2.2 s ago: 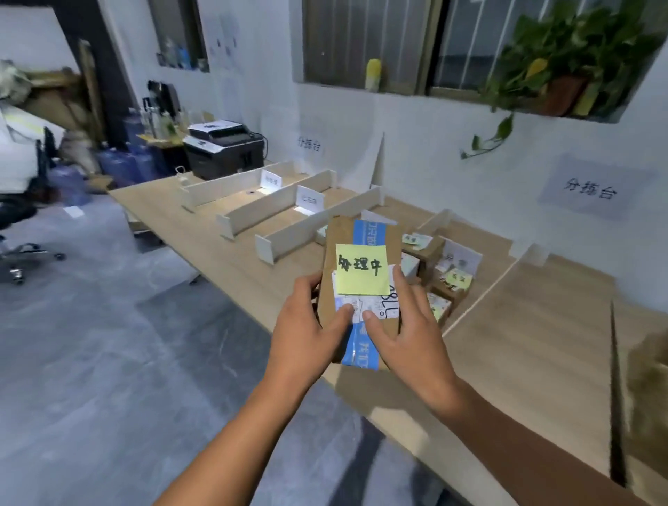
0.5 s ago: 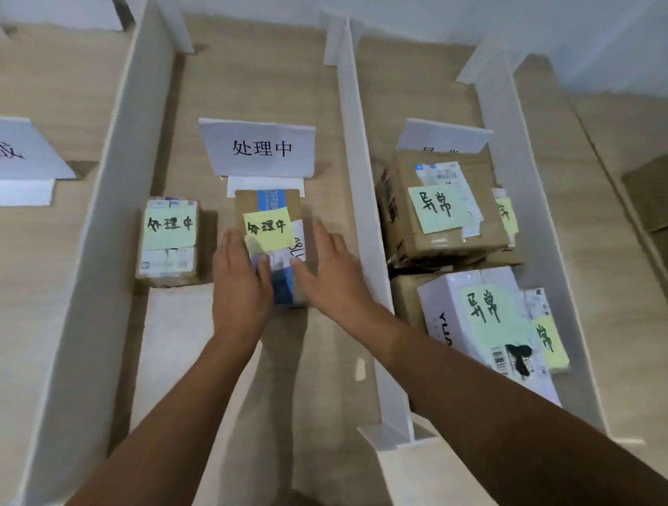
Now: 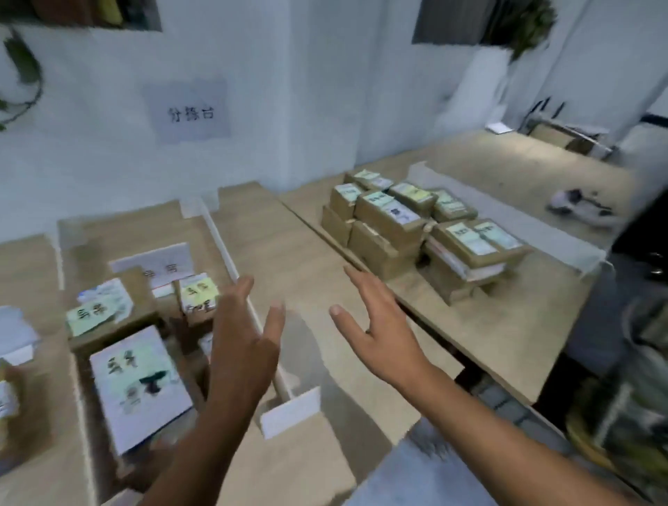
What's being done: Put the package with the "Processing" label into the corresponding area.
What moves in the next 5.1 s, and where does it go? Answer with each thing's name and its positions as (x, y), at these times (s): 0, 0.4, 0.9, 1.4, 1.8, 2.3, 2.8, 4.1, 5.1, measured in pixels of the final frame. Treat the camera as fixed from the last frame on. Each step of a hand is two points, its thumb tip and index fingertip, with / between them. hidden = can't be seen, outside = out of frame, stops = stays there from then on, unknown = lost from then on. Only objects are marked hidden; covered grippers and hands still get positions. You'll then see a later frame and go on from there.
wide cardboard box with green Processing note: (466, 249) (466, 249) (466, 249) (463, 247) (473, 222) (431, 286) outside outside hidden
left hand: (278, 301)/(254, 276) (519, 277)/(490, 252) (502, 232)/(481, 222) (484, 246)/(460, 242) (495, 225)/(482, 218) (477, 299)/(435, 292) outside outside (386, 300)/(355, 265)
right hand: (334, 304)/(346, 264) (590, 293)/(589, 262) (532, 238)/(532, 220) (484, 247)/(484, 231) (497, 219)/(491, 197) (470, 279)/(449, 240) outside outside (421, 298)/(431, 263)

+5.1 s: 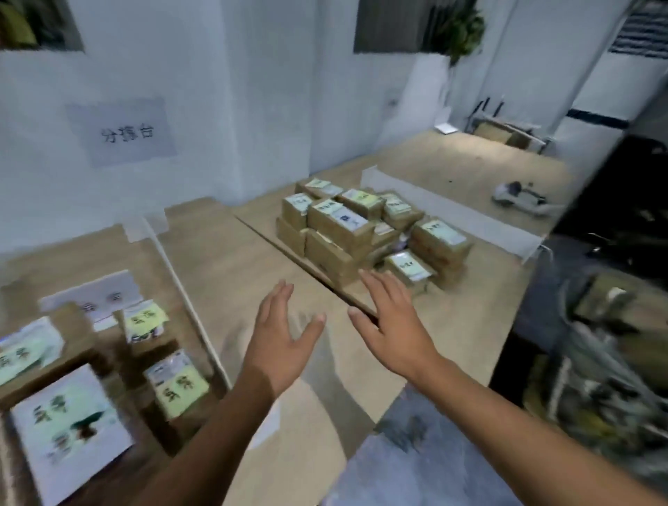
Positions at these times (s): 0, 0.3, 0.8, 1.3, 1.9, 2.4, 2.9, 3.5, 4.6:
cardboard box with green Processing note and handwritten Chinese shipping label: (440, 240) (440, 240) (440, 240) (439, 239) (435, 222) (363, 314) outside outside outside
left hand: (319, 312)/(290, 279) (471, 300)/(445, 268) (492, 248)/(469, 239) (458, 232)/(435, 222) (460, 217)/(440, 207) (418, 323)/(370, 304) outside outside outside
right hand: (353, 306)/(363, 271) (521, 303)/(526, 277) (530, 255)/(530, 239) (467, 230)/(460, 219) (461, 215)/(451, 201) (414, 309)/(381, 273) outside outside outside

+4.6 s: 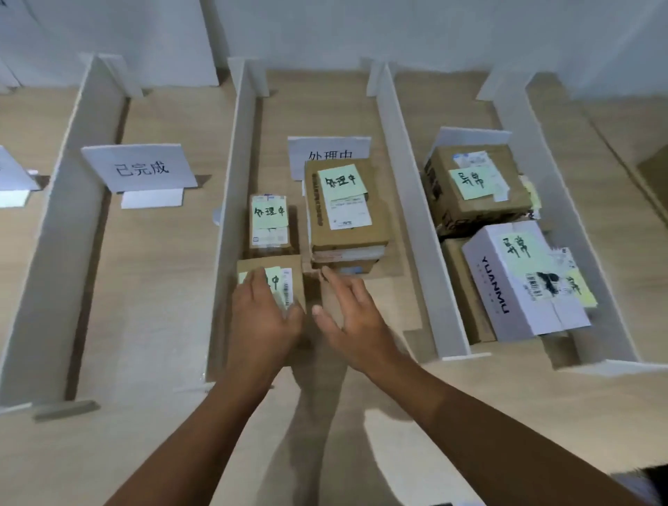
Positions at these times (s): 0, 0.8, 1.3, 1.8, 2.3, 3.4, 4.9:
cardboard box with green Processing note and handwritten Chinese shipping label: (270, 295) hidden hidden hidden hidden (265, 322) (265, 322)
small cardboard box with green Processing note: outside outside outside outside outside outside (337, 314)
left hand: (293, 303)/(263, 269) outside outside outside outside outside (466, 322)/(418, 279)
right hand: (317, 305)/(327, 264) outside outside outside outside outside (528, 324)/(526, 278)

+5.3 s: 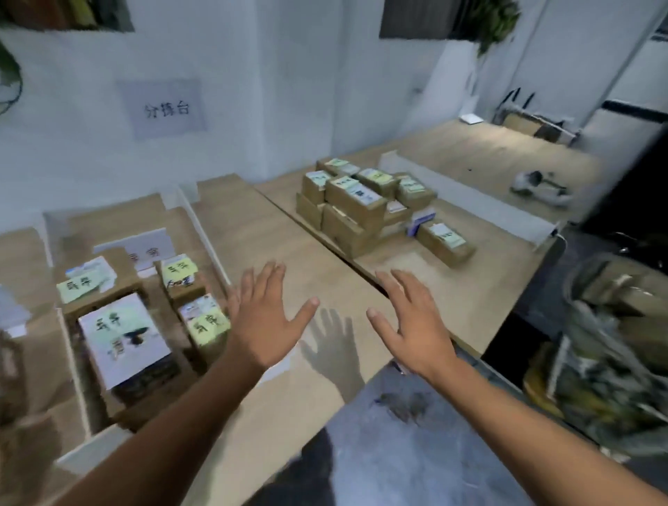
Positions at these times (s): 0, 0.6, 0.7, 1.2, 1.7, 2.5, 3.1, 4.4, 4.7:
oblong clear-taped cardboard box with green Processing note: (446, 241) (446, 241) (446, 241) (446, 241) (443, 240) (365, 290) outside outside outside
left hand: (313, 295)/(281, 261) (458, 256)/(429, 235) (458, 245)/(430, 230) (456, 230)/(429, 225) (455, 247)/(444, 236) (388, 300)/(351, 294) outside outside outside
right hand: (374, 307)/(382, 273) (496, 265)/(501, 243) (494, 258)/(498, 238) (480, 229)/(479, 216) (459, 247)/(453, 234) (392, 296)/(372, 264) outside/(7, 465) outside outside

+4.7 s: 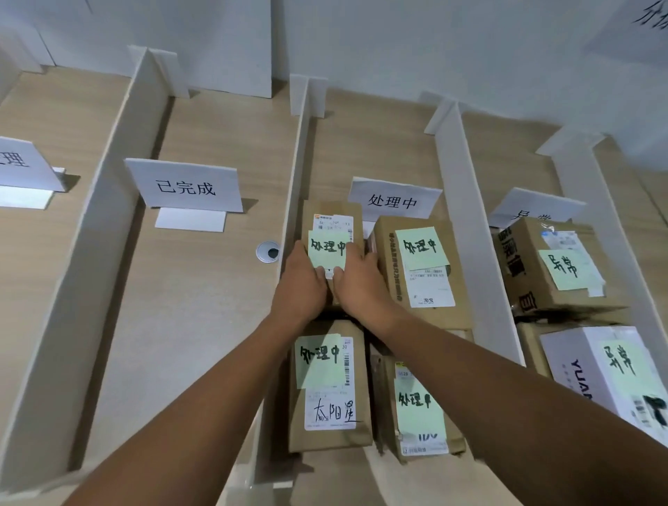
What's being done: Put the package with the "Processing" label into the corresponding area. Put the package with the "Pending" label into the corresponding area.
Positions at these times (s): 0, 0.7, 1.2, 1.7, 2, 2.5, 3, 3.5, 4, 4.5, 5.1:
oblong clear-taped cardboard box with green Processing note: (332, 248) (334, 263) stops
left hand: (317, 269)/(320, 250) outside/(630, 260) outside outside outside outside outside unknown
right hand: (339, 269)/(347, 248) outside outside outside outside outside outside outside unknown

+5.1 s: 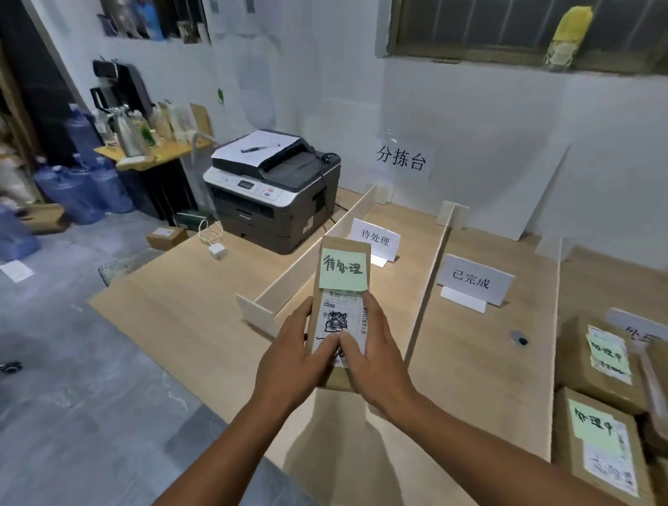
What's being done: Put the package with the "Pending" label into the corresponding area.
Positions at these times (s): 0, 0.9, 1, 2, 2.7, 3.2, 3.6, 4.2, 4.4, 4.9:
long cardboard box marked 7786 with green Pending note: (340, 310) (335, 272) (334, 268) hidden hidden hidden hidden hidden hidden hidden
left hand: (339, 328)/(325, 294) (326, 268)/(323, 262) (325, 265)/(322, 259) outside unknown
right hand: (340, 329)/(362, 289) (330, 268)/(346, 253) (332, 267)/(345, 251) outside unknown

